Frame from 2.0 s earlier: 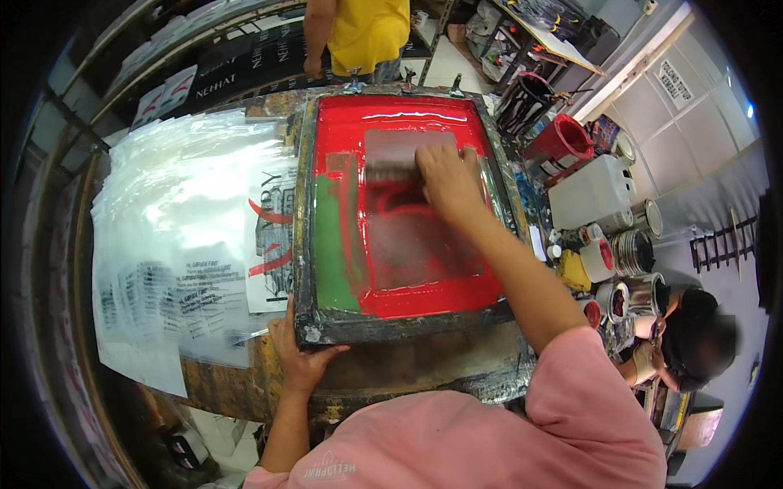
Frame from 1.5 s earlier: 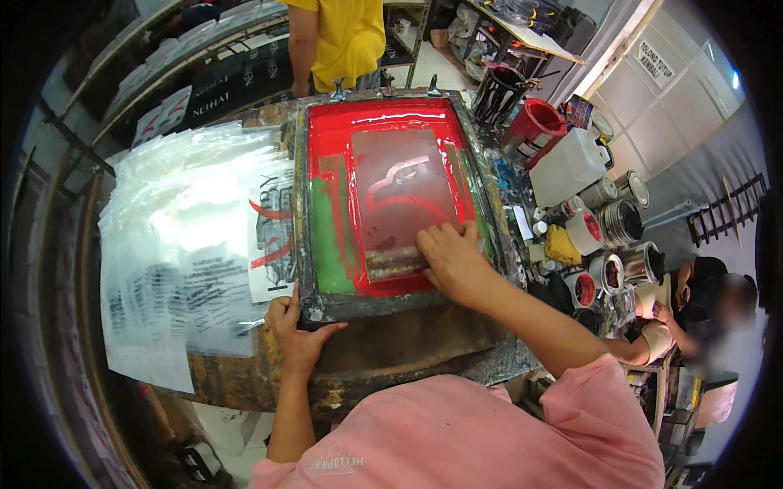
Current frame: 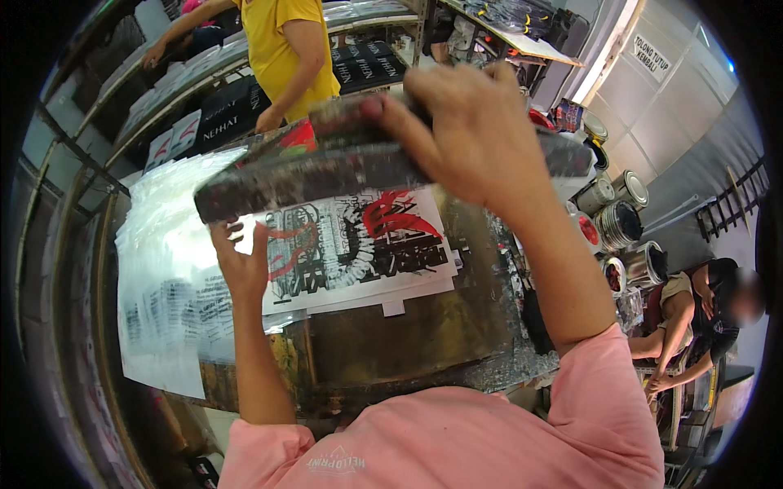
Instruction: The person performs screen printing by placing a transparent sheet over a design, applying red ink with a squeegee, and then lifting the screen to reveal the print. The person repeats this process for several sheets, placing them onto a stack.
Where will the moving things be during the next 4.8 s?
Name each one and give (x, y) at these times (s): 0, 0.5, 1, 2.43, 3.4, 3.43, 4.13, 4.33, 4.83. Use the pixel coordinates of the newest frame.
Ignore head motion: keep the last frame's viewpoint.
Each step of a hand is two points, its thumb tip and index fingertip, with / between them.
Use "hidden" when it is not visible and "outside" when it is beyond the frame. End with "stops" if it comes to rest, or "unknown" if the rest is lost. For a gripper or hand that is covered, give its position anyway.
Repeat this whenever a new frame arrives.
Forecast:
wooden squeegee: (398, 120) (391, 75) (386, 87) (392, 209) (407, 258) (404, 255) (398, 257) (386, 189) (390, 140)
screen printing frame with red ink: (385, 153) (393, 127) (380, 140) (386, 196) (394, 222) (391, 222) (389, 219) (387, 219) (395, 215)
paper with black and red test prints: (352, 248) (347, 235) (278, 273) (277, 241) stops
left hand: (274, 229)/(221, 213) (266, 238)/(248, 237) (324, 338)/(348, 331) (306, 294)/(264, 249) (353, 339)/(296, 299) (353, 338)/(296, 299) (351, 343)/(302, 302) (351, 351)/(301, 308) (350, 344)/(294, 302)
right hand: (379, 117)/(429, 111) (358, 55)/(426, 81) (365, 93)/(421, 90) (411, 216)/(420, 184) (425, 272)/(412, 251) (423, 269)/(411, 249) (417, 256)/(406, 244) (403, 189)/(391, 178) (398, 158)/(402, 135)

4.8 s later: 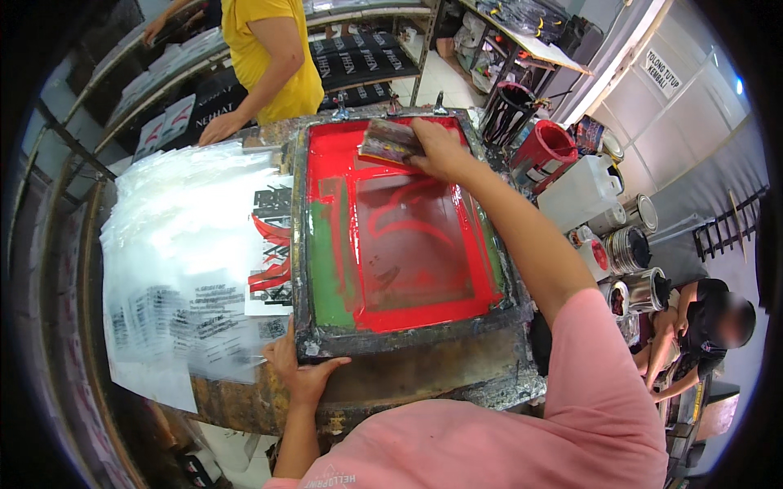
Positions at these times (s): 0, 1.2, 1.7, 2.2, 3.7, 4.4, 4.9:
wooden squeegee: (401, 143) (427, 89) hidden hidden (428, 99) (424, 100) (413, 274)
screen printing frame with red ink: (404, 226) (416, 154) hidden hidden (409, 167) (400, 177) (394, 225)
paper with black and red test prints: (270, 244) (346, 241) (214, 474) outside hidden hidden hidden
transparent printed plastic sheet: (374, 230) (374, 230) (374, 230) (374, 230) (374, 250) (376, 249) hidden
left hand: (351, 362)/(291, 317) (261, 248)/(248, 249) outside outside (429, 355)/(415, 301) (425, 351)/(413, 296) (342, 354)/(294, 314)
right hand: (409, 164)/(415, 138) (386, 93)/(460, 86) unknown

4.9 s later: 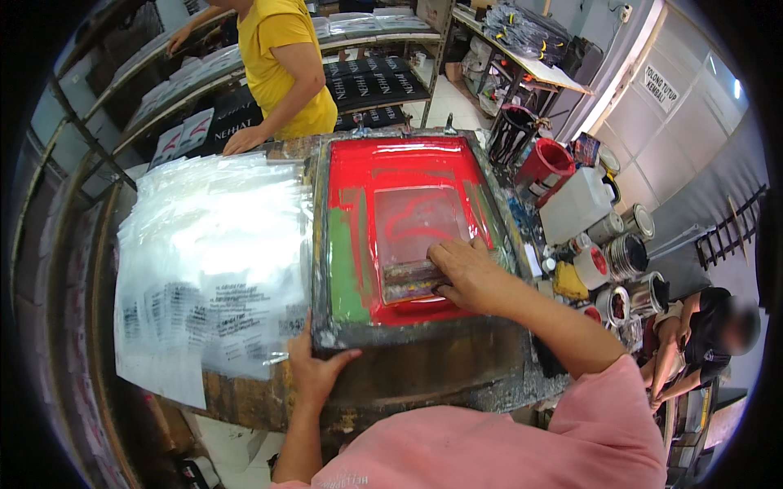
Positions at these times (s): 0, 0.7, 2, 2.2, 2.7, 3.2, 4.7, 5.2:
wooden squeegee: (426, 278) (420, 269) (424, 262) (440, 274) (448, 82) (449, 81) (456, 151) (447, 151)
screen printing frame with red ink: (410, 232) (412, 238) (413, 237) (425, 227) (440, 134) (431, 120) (407, 177) (430, 173)
transparent printed plastic sheet: hidden hidden hidden hidden (387, 261) (385, 245) (157, 310) (157, 310)
left hand: (358, 352)/(312, 313) (359, 363)/(312, 323) (356, 358)/(307, 318) (329, 321)/(278, 285) (341, 197)/(329, 187) (303, 190)/(300, 197) (294, 336)/(285, 347) (286, 300)/(275, 276)
right hand: (442, 272)/(437, 245) (435, 267)/(425, 252) (436, 260)/(430, 248) (437, 281)/(456, 257) (417, 60)/(474, 81) (422, 77)/(474, 85) (449, 155)/(488, 145) (430, 152)/(472, 142)

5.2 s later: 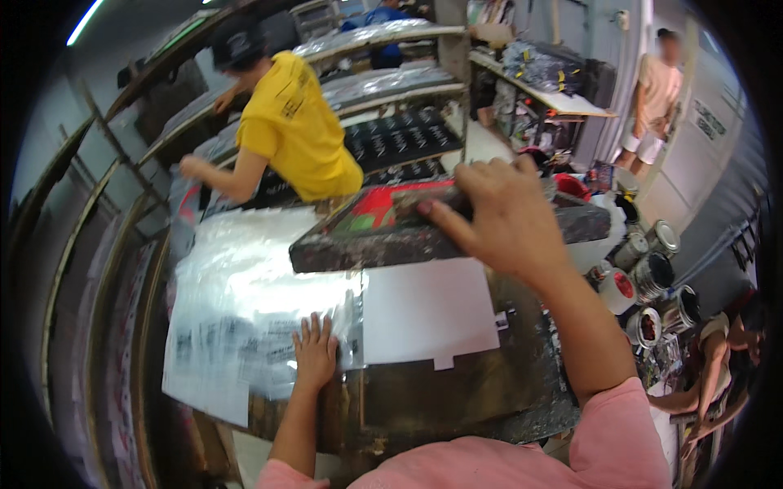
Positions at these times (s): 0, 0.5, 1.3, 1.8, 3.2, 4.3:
wooden squeegee: (447, 203) (447, 184) (442, 183) (441, 187) (442, 271) (452, 229)
screen printing frame with red ink: (434, 222) (434, 223) (457, 213) (442, 225) (444, 288) (431, 238)
transparent printed plastic sheet: (300, 306) (353, 311) (431, 298) (429, 299) hidden (418, 317)
left hand: (332, 337)/(323, 317) (405, 319)/(395, 294) (479, 383)/(463, 338) (480, 379)/(462, 336) (396, 401)/(356, 363) (345, 286)/(316, 263)
right hand: (431, 206)/(468, 193) (424, 187)/(469, 176) (426, 175)/(474, 176) (404, 157)/(465, 178) (456, 267)/(447, 260) (441, 248)/(477, 225)

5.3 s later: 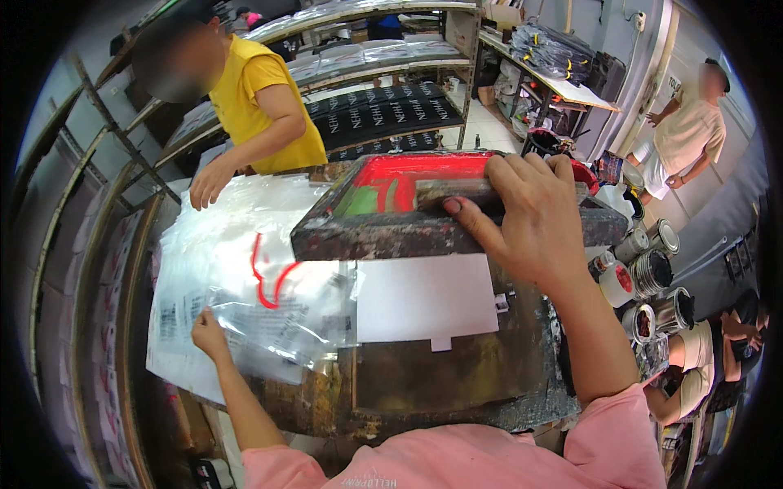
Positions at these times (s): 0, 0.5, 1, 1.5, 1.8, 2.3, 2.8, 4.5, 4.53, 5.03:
wooden squeegee: (471, 196) (475, 171) (463, 169) (445, 158) (461, 152) (460, 307) (440, 228) (457, 139) (456, 139) (460, 154)
screen printing frame with red ink: (447, 205) (433, 201) (452, 214) (458, 197) (446, 196) (444, 258) (443, 263) (384, 192) (382, 191) (448, 201)
transparent printed plastic sheet: (279, 293) (208, 298) (208, 298) (208, 298) (208, 298) hidden hidden hidden hidden hidden
transparent printed plastic sheet: hidden (296, 307) (412, 290) (430, 279) (429, 274) hidden hidden (326, 292) (297, 284) (233, 277)
left hand: (206, 305)/(209, 312) (384, 356)/(351, 308) (487, 354)/(463, 296) (487, 366)/(469, 314) (489, 358)/(473, 309) (392, 362)/(351, 318) (389, 383)/(347, 334) (251, 281)/(252, 285) (236, 288)/(235, 292) (468, 357)/(451, 298)
right hand: (456, 207)/(498, 191) (462, 178)/(499, 164) (454, 173)/(500, 162) (455, 158)/(507, 158) (444, 154)/(495, 154) (472, 309)/(468, 290) (453, 229)/(445, 219) (450, 141)/(482, 119) (453, 146)/(484, 131) (432, 149)/(484, 153)

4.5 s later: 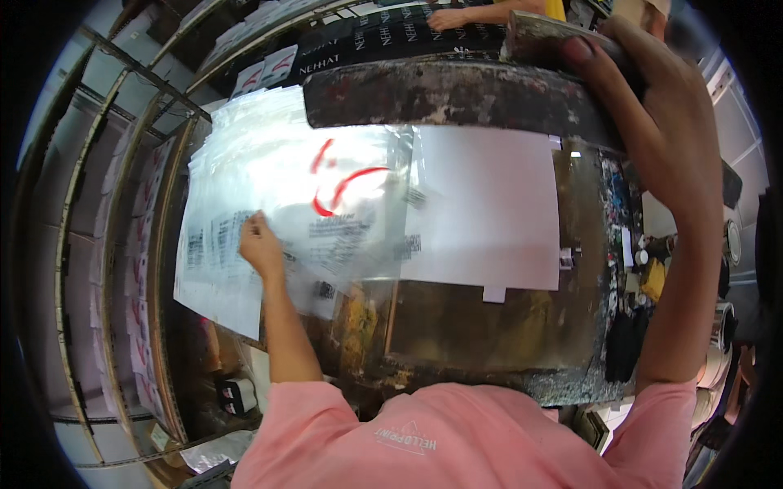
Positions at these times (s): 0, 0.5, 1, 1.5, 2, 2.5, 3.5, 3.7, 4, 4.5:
wooden squeegee: (569, 46) (575, 67) (552, 161) (531, 218) (512, 197) (515, 113) (556, 71) (578, 49) (574, 61) (562, 53)
screen printing frame with red ink: (459, 95) (552, 126) (540, 70) (524, 180) (504, 197) (507, 191) (518, 32) (491, 96) (501, 111) (557, 113)
transparent printed plastic sheet: (336, 202) (262, 196) (262, 196) (262, 196) hidden hidden hidden hidden hidden hidden
transparent printed plastic sheet: hidden (478, 209) (507, 190) hidden hidden hidden (523, 178) (451, 210) (318, 186) (318, 186)
left hand: (267, 207)/(266, 211) (518, 310)/(511, 237) (536, 328)/(536, 263) (431, 285)/(390, 216) (427, 320)/(389, 263) (431, 319)/(384, 256) (443, 122)/(435, 123) (343, 176)/(342, 179) (268, 216)/(241, 214) (534, 319)/(531, 250)
right hand: (571, 52)/(601, 49) (546, 46)/(597, 76) (557, 54)/(604, 66) (536, 238)/(554, 203) (530, 198)/(523, 188) (524, 117)/(517, 101) (561, 2)/(606, 41) (564, 33)/(606, 50) (565, 76)/(596, 59) (559, 53)/(607, 80)

